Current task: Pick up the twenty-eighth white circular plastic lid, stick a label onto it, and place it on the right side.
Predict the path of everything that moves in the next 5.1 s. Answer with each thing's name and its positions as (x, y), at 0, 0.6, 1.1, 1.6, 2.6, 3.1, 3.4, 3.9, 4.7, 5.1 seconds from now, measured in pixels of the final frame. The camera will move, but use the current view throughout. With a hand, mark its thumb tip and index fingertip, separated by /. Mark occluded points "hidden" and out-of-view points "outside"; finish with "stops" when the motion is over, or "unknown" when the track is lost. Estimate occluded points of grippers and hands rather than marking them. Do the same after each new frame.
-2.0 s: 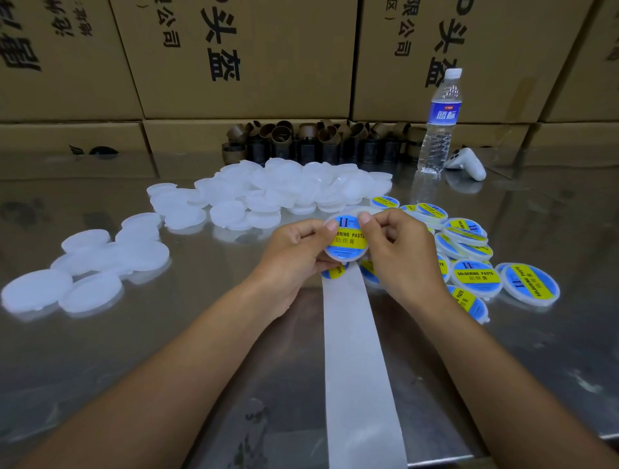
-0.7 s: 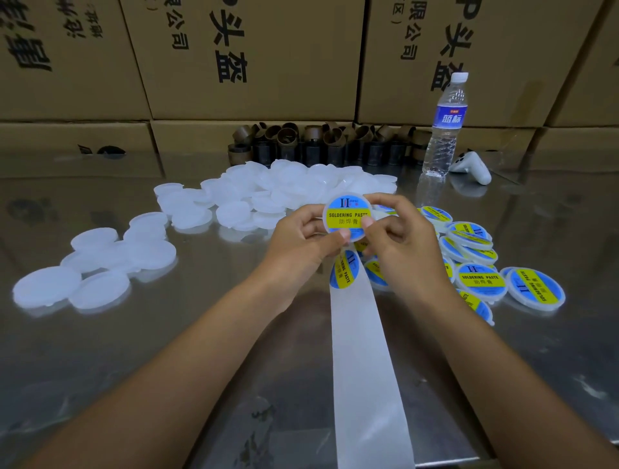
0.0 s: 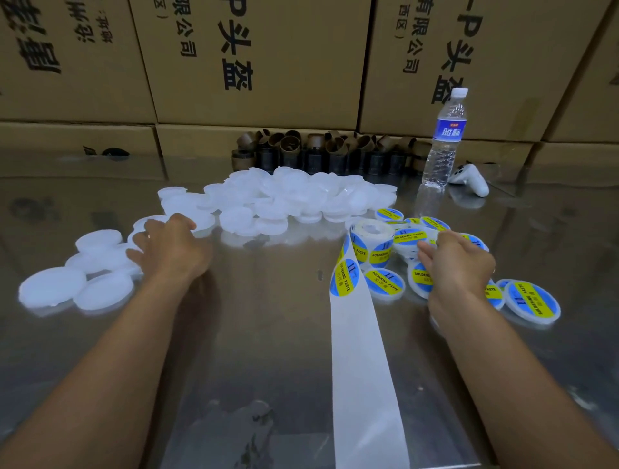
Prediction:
white round plastic lid: (155, 255) (237, 252) (354, 246) (347, 242) (334, 238) (317, 239) (313, 240) (312, 259) (316, 269) (313, 269)
white backing strip of labels: (362, 362) (362, 362) (362, 362) (362, 362) (362, 362) (362, 362) (359, 363) (370, 348) (367, 352) (365, 351)
round blue and yellow label: (344, 278) (344, 278) (344, 278) (344, 278) (344, 278) (344, 278) (340, 281) (352, 251) (349, 257) (346, 262)
left hand: (209, 236)/(190, 226) (223, 214)/(212, 181) (368, 262)/(370, 208) (325, 216)/(343, 221) (333, 219)/(348, 218) (318, 213)/(334, 212) (316, 214)/(330, 213) (325, 229)/(337, 242) (334, 236)/(348, 244) (331, 241)/(344, 245)
right hand: (441, 237)/(434, 228) (412, 217)/(413, 209) (363, 219)/(352, 233) (355, 228)/(355, 234) (351, 229)/(344, 240) (363, 229)/(369, 237) (345, 263)/(354, 254) (361, 243)/(367, 224) (345, 247)/(344, 229) (339, 245)/(345, 250)

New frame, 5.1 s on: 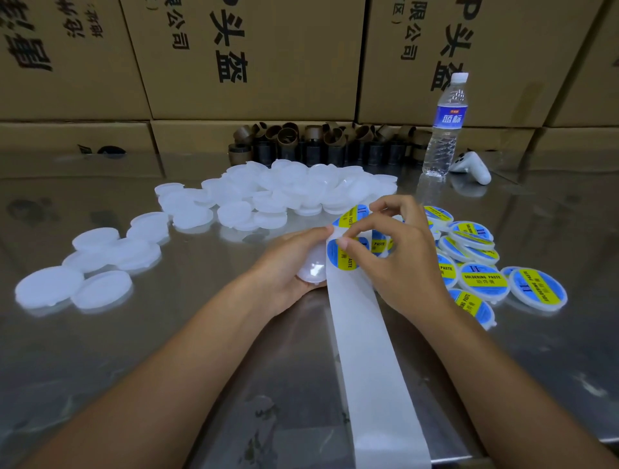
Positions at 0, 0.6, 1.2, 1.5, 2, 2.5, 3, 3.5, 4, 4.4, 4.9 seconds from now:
white round plastic lid: (313, 261) (309, 256) (290, 249) (323, 247) (332, 257) (330, 258) (332, 260) (336, 264) stops
white backing strip of labels: (368, 343) (372, 339) (354, 354) stops
round blue and yellow label: (347, 252) (370, 177) (357, 187) (351, 191) (354, 189) (357, 203) (346, 247) (340, 261) stops
round blue and yellow label: (352, 217) (347, 219) (339, 247) stops
left hand: (331, 232)/(345, 236) (330, 232)/(338, 240) (305, 222)/(307, 229) (319, 200)/(350, 221) (325, 207)/(349, 236) (314, 210)/(350, 238) (312, 213)/(361, 238) (316, 210)/(370, 242) (313, 207)/(367, 247) (313, 207)/(372, 248) (312, 207)/(372, 245)
right hand: (340, 237)/(345, 241) (412, 183)/(379, 185) (362, 198)/(357, 181) (364, 207)/(351, 188) (365, 212)/(366, 192) (363, 227)/(363, 193) (346, 233)/(332, 229) (337, 249)/(317, 255) (336, 256)/(318, 259) (334, 262)/(316, 258) (332, 262)/(310, 251)

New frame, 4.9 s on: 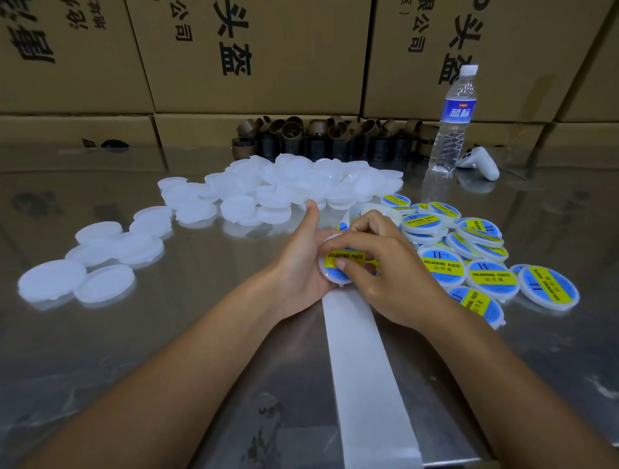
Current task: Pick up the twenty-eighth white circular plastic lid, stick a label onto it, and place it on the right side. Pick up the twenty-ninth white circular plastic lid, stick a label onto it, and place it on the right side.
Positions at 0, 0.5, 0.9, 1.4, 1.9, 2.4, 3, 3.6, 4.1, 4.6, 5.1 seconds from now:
white round plastic lid: (340, 259) (343, 259) (345, 264) (347, 241) (353, 230) (346, 221) (363, 212) (422, 216) stops
white round plastic lid: (130, 244) (130, 244) (130, 244) (130, 244) (130, 244) (130, 244) (130, 244) (130, 244) (130, 244) (119, 250) (276, 214)
round blue and yellow label: (344, 259) (344, 259) (345, 264) (347, 241) (353, 230) (346, 221) (363, 212) (422, 215) stops
left hand: (318, 202)/(378, 241) (324, 200)/(376, 235) (354, 228)/(377, 241) (345, 208)/(367, 214) (354, 223)/(365, 222) (349, 230)/(351, 216) (353, 232)/(352, 213) (319, 228)/(322, 213) (180, 221)/(194, 215) (139, 248)/(148, 235) (263, 208)/(273, 192)
right hand: (337, 258)/(315, 247) (334, 258)/(347, 184) (351, 235)/(345, 225) (351, 219)/(352, 233) (359, 219)/(358, 231) (352, 228)/(356, 215) (382, 205)/(380, 207) (431, 223)/(435, 221) (419, 219)/(421, 201) (419, 223)/(416, 205) (397, 218)/(389, 206)

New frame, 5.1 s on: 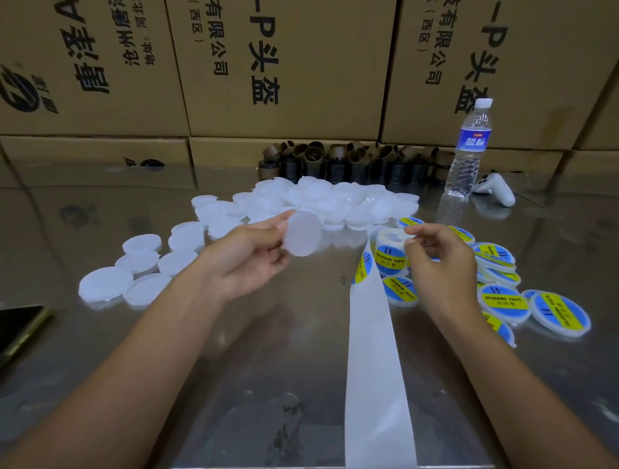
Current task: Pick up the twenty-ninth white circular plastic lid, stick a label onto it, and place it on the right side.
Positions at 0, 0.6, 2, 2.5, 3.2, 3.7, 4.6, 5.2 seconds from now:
white round plastic lid: (302, 234) (360, 241) (335, 272) (337, 274) (343, 276) (343, 275) (342, 277) (332, 270)
white backing strip of labels: (375, 366) (375, 366) (388, 355) (386, 356) (382, 359) (381, 357) stops
round blue and yellow label: (363, 268) hidden (374, 252) (368, 255) (373, 262) (374, 262) (370, 266) (401, 231)
left hand: (290, 228)/(299, 215) (342, 238)/(355, 225) (354, 247)/(364, 259) (365, 266)/(364, 251) (367, 268)/(374, 254) (368, 267)/(376, 253) (368, 246)/(377, 257) (353, 245)/(352, 251)
right hand: (411, 242)/(403, 231) (369, 247)/(364, 244) (378, 255)/(384, 228) (380, 246)/(383, 240) (375, 256)/(375, 240) (374, 255)/(375, 233) (376, 258)/(379, 256) (428, 214)/(404, 239)

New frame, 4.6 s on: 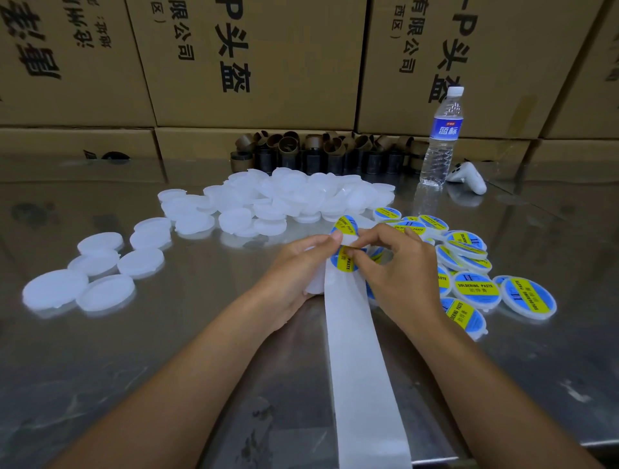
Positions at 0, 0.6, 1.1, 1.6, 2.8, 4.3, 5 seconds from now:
white round plastic lid: (315, 271) (304, 264) (307, 249) (318, 251) (329, 261) (334, 264) (337, 247)
white backing strip of labels: (358, 350) (355, 349) (362, 362) stops
round blue and yellow label: (345, 258) (375, 222) (369, 202) (355, 214) (334, 263) (335, 264) (337, 247)
left hand: (342, 237)/(352, 248) (327, 237)/(327, 244) (295, 223)/(322, 228) (308, 223)/(337, 234) (317, 221)/(358, 243) (357, 255)/(365, 255) (336, 225)/(354, 225)
right hand: (350, 249)/(353, 247) (401, 203)/(377, 229) (365, 226)/(374, 207) (366, 227)/(368, 206) (344, 251)/(316, 244) (350, 257)/(330, 210) (349, 229)/(345, 236)

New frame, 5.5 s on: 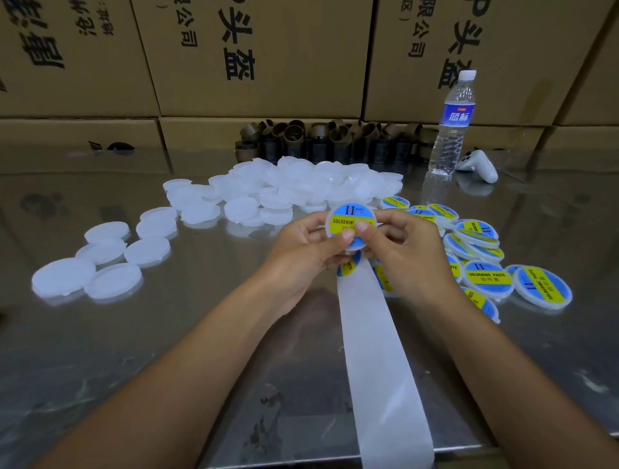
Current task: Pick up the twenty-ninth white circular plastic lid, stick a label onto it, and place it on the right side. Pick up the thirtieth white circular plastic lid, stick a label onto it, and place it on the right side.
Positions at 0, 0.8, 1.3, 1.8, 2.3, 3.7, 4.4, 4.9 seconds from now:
white round plastic lid: (350, 225) (349, 218) (401, 198) (431, 212) (405, 212) hidden hidden hidden
white round plastic lid: hidden hidden hidden hidden hidden (272, 216) (304, 194) (357, 221)
round blue and yellow label: (350, 225) (349, 218) (401, 198) (431, 210) (405, 210) hidden hidden hidden
left hand: (351, 230)/(354, 220) (350, 229)/(351, 217) (332, 218)/(337, 209) (301, 223)/(305, 213) (261, 202)/(261, 192) (280, 209)/(274, 211) (311, 204)/(297, 172) (354, 241)/(350, 187)
right hand: (353, 219)/(357, 216) (367, 217)/(363, 207) (418, 200)/(415, 197) (428, 221)/(432, 220) (416, 219)/(420, 201) (406, 222)/(402, 212) (395, 215)/(392, 205) (370, 216)/(362, 212)

